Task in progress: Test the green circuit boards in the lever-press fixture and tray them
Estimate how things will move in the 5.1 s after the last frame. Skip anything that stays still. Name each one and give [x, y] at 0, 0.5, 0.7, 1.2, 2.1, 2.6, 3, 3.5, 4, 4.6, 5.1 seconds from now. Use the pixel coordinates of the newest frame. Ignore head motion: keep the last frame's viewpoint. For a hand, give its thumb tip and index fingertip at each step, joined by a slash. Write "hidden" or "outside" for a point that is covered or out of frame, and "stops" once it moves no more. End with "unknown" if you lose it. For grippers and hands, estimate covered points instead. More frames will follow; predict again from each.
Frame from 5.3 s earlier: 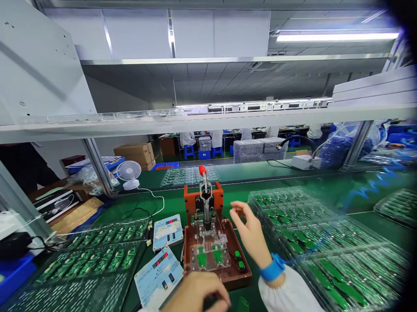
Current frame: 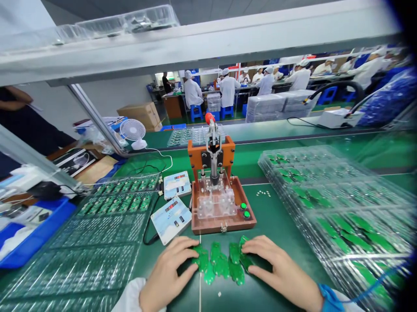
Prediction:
red-handled press lever: [209, 119] [209, 119] [209, 119] [209, 119] [209, 119] [210, 112] [213, 156] [215, 169] stops
green circuit board: [197, 255] [198, 254] [198, 253] [207, 209] stops
green circuit board: [244, 247] [244, 249] [244, 248] [227, 207] [221, 208] [221, 208] [221, 208] [221, 208] [221, 208] [221, 208] hidden
left hand: [194, 262]/[198, 260] [193, 261]/[201, 258] [193, 260]/[199, 257] [207, 211]/[209, 209] [228, 245]/[235, 236] [243, 262]/[247, 233] [243, 263]/[247, 239] [244, 263]/[248, 242] [243, 255]/[247, 246] [180, 221]/[181, 189] [182, 223]/[183, 189]
right hand: [247, 267]/[241, 256] [241, 253]/[241, 242] [243, 253]/[243, 241] [225, 210]/[222, 201] [244, 162]/[241, 156] [201, 79]/[197, 110] [216, 161]/[192, 130] [220, 193]/[202, 185] [220, 194]/[210, 181] stops

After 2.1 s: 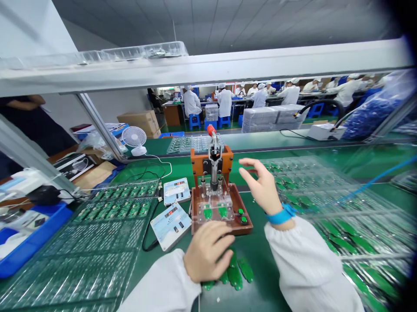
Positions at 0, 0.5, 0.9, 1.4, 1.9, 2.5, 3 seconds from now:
red-handled press lever: [211, 130] [212, 125] [219, 163] [217, 174] stops
left hand: [227, 248]/[233, 239] [241, 266]/[245, 238] [241, 267]/[244, 243] [242, 266]/[245, 246] [241, 258]/[245, 249] [180, 227]/[181, 195] [181, 229]/[182, 195]
right hand: [241, 169]/[239, 164] [206, 99]/[200, 122] [220, 167]/[203, 143] [221, 196]/[207, 188] [221, 198]/[214, 185] stops

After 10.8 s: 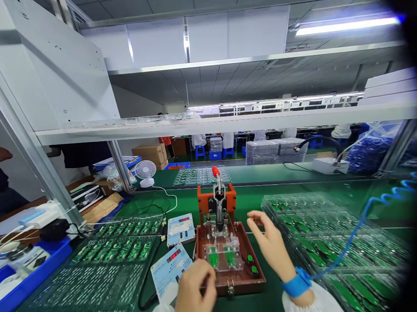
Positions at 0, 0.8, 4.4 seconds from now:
right hand: [248, 218]/[246, 217] [231, 251]/[225, 248] [334, 280]/[319, 274]

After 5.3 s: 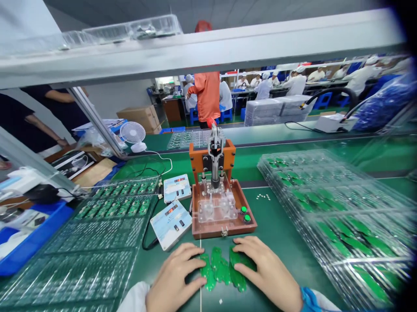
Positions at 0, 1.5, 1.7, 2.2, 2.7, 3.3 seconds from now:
green circuit board: [205, 264] [204, 261] [203, 261] [205, 230] [209, 212] [209, 212]
green circuit board: [235, 256] [234, 208] [226, 209] stops
left hand: [204, 278]/[206, 268] [201, 270]/[202, 264] [200, 269]/[202, 264] [203, 238]/[205, 233] [207, 216]/[211, 212] [206, 216]/[211, 212]
right hand: [234, 264]/[232, 255] [233, 215]/[231, 209] [225, 214]/[223, 207] stops

